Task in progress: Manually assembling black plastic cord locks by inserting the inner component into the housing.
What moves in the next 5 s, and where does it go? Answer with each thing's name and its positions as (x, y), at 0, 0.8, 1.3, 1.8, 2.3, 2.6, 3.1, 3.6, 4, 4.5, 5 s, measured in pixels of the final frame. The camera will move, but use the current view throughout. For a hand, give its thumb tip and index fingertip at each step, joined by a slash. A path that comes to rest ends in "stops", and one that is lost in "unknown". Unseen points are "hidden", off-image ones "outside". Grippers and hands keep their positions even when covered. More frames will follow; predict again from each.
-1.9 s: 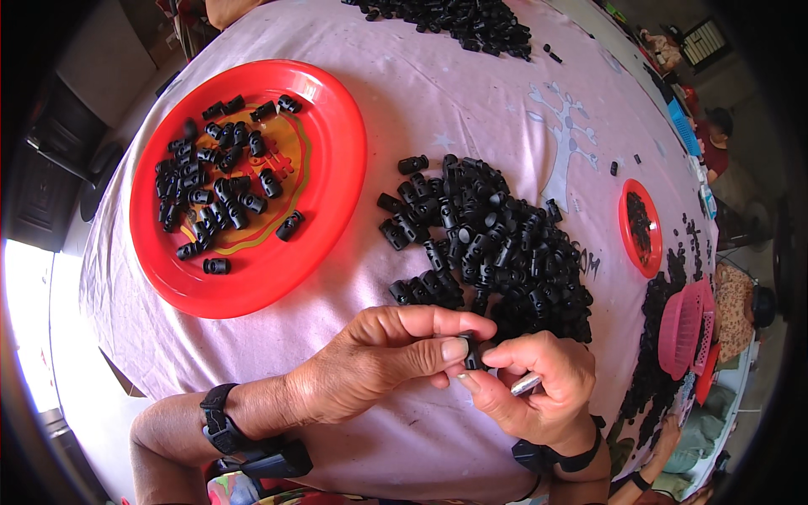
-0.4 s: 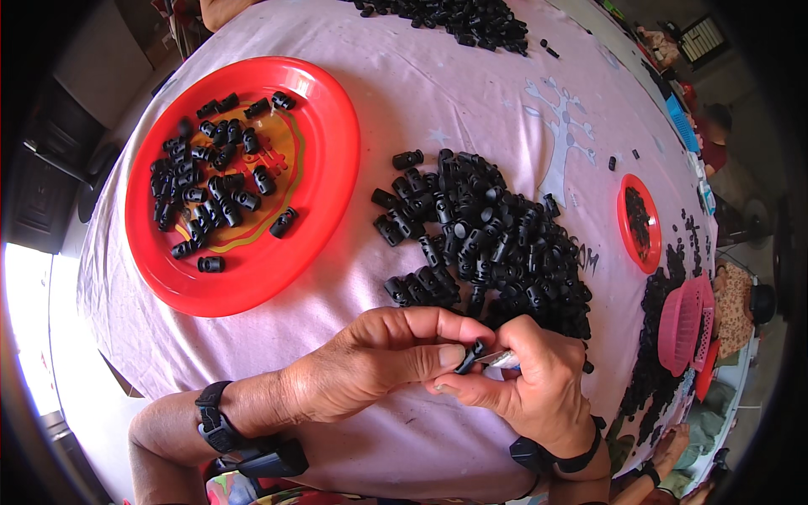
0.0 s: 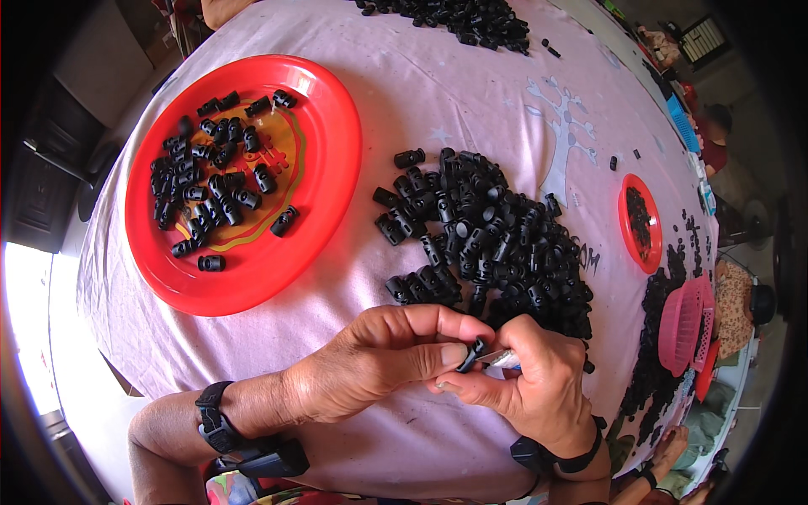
small silver utility knife: (499, 357) (499, 359) (496, 358) (494, 361) (493, 362) (493, 362) (497, 362) (510, 368) (520, 389) (516, 394) (525, 392)
left hand: (459, 356)/(485, 335) (460, 357)/(485, 338) (461, 358)/(484, 336) (462, 359)/(483, 341) (460, 360)/(482, 340) (459, 361)/(481, 341) (457, 365)/(482, 344) (455, 363)/(481, 343) (458, 353)/(484, 339) (460, 369)/(485, 343) (447, 375)/(480, 337)
right hand: (443, 382)/(505, 361) (445, 384)/(507, 359) (443, 387)/(506, 359) (439, 391)/(506, 361) (439, 392)/(504, 363) (439, 392)/(505, 366) (440, 392)/(511, 363) (449, 387)/(502, 361) (458, 381)/(484, 323) (461, 378)/(482, 336) (461, 378)/(484, 332)

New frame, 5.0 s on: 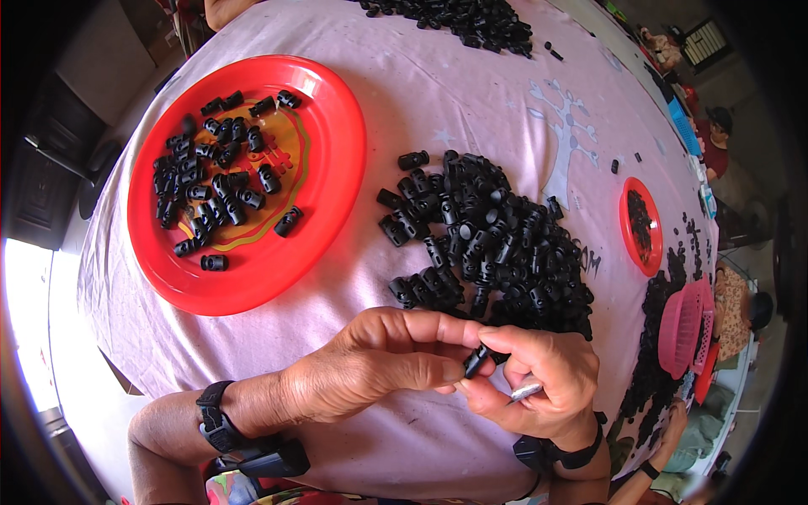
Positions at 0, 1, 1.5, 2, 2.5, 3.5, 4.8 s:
black plastic cord lock: (476, 361) (481, 361) (477, 358) (402, 270) hidden hidden hidden
small silver utility knife: (526, 391) (532, 384) (523, 386) (565, 372) (542, 347) (529, 363) (554, 362)
left hand: (450, 375)/(482, 338) (454, 373)/(487, 336) (463, 363)/(490, 340) (389, 293)/(403, 259) (223, 238)/(203, 174) (483, 347)/(485, 342) (469, 355)/(482, 325)
right hand: (464, 378)/(488, 332) (471, 382)/(489, 330) (465, 382)/(482, 334) (512, 370)/(533, 333) (520, 355)/(537, 337) (500, 367)/(501, 329) (503, 363)/(507, 342)

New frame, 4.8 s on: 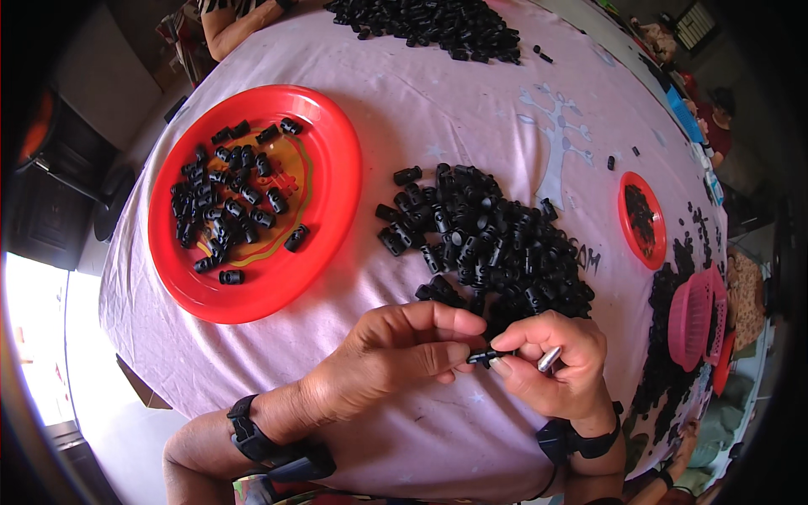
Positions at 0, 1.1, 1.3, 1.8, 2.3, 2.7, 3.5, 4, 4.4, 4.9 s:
small silver utility knife: (549, 359) (550, 362) (553, 360) (551, 363) (532, 371) (511, 365) stops
left hand: (463, 354)/(477, 326) (463, 370)/(484, 351) stops
right hand: (500, 362)/(501, 341) (501, 364)/(497, 347) (503, 363)/(501, 344) (505, 362)/(499, 344) (470, 397)/(514, 365) (457, 392)/(511, 367) (456, 391)/(519, 368) stops

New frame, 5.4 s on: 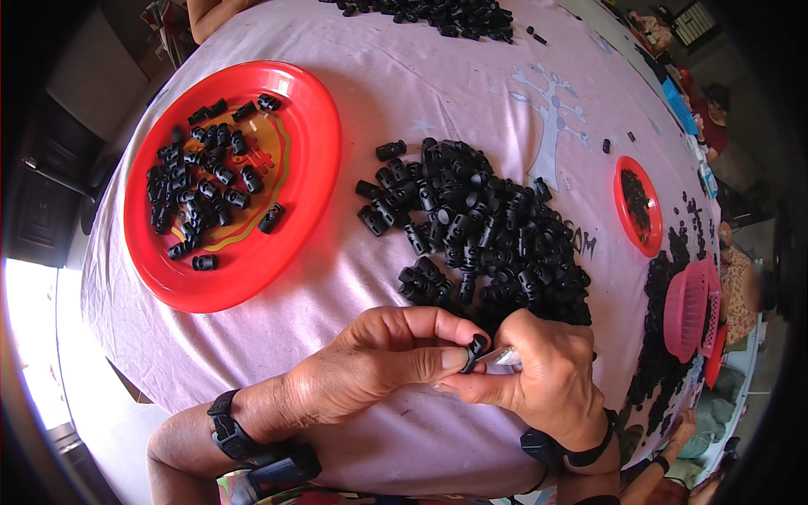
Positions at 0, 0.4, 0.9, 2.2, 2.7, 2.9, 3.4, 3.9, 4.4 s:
small silver utility knife: (500, 357) (520, 359) (538, 362) (501, 354) (500, 353) (501, 353) (499, 356) stops
right hand: (447, 379)/(515, 360) (456, 383)/(507, 343) (486, 351)/(500, 332) (445, 389)/(505, 351) (445, 381)/(510, 355) (446, 380)/(515, 359) (445, 382)/(517, 360) (443, 386)/(511, 359) (441, 391)/(511, 361)

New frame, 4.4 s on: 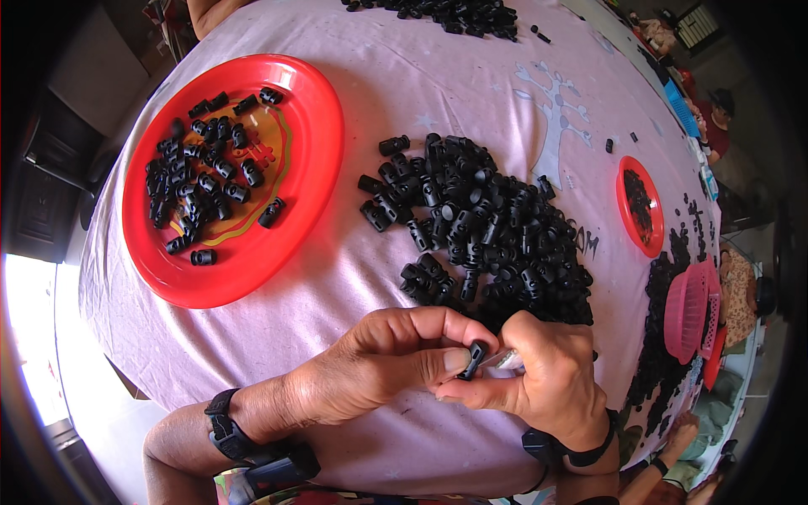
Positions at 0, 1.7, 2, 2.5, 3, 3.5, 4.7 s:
small silver utility knife: (504, 360) (528, 372) (525, 371) (523, 374) (545, 364) (532, 377) (506, 351)
left hand: (468, 359)/(492, 343) (457, 334)/(481, 335) (454, 331)/(478, 336) (458, 363)/(482, 340) (460, 360)/(490, 324) (459, 352)/(485, 322) (464, 340)/(489, 324)
right hand: (443, 390)/(514, 360) (485, 352)/(489, 337) (486, 354)/(490, 335) (485, 358)/(491, 340) (494, 354)/(504, 336) (468, 369)/(487, 343) (447, 386)/(506, 350)

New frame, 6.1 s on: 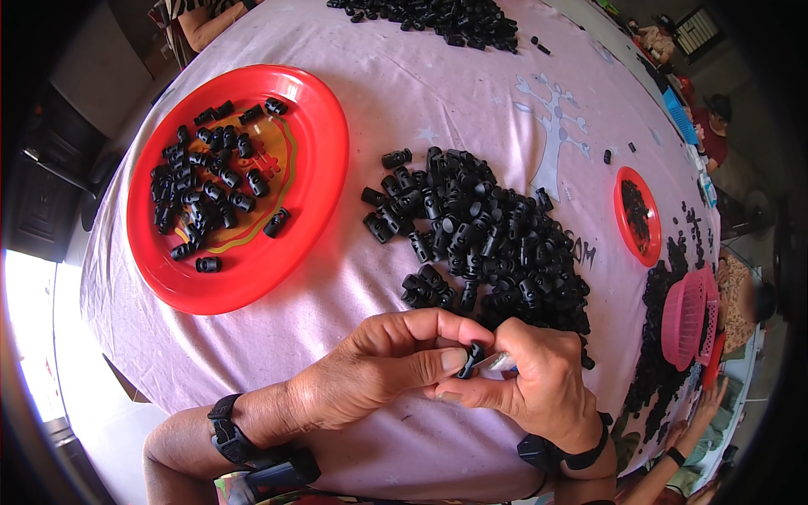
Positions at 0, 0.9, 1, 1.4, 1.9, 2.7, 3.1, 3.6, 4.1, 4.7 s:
small silver utility knife: (496, 361) (517, 375) (519, 376) (517, 384) (523, 375) (529, 367) (505, 355) stops
right hand: (443, 393)/(505, 360) (461, 384)/(486, 325) (463, 381)/(483, 320) (467, 375)/(480, 330) (462, 377)/(491, 332) (463, 378)/(506, 340) (447, 391)/(503, 349) (445, 387)/(510, 361) (447, 391)/(509, 363) (449, 388)/(501, 355)

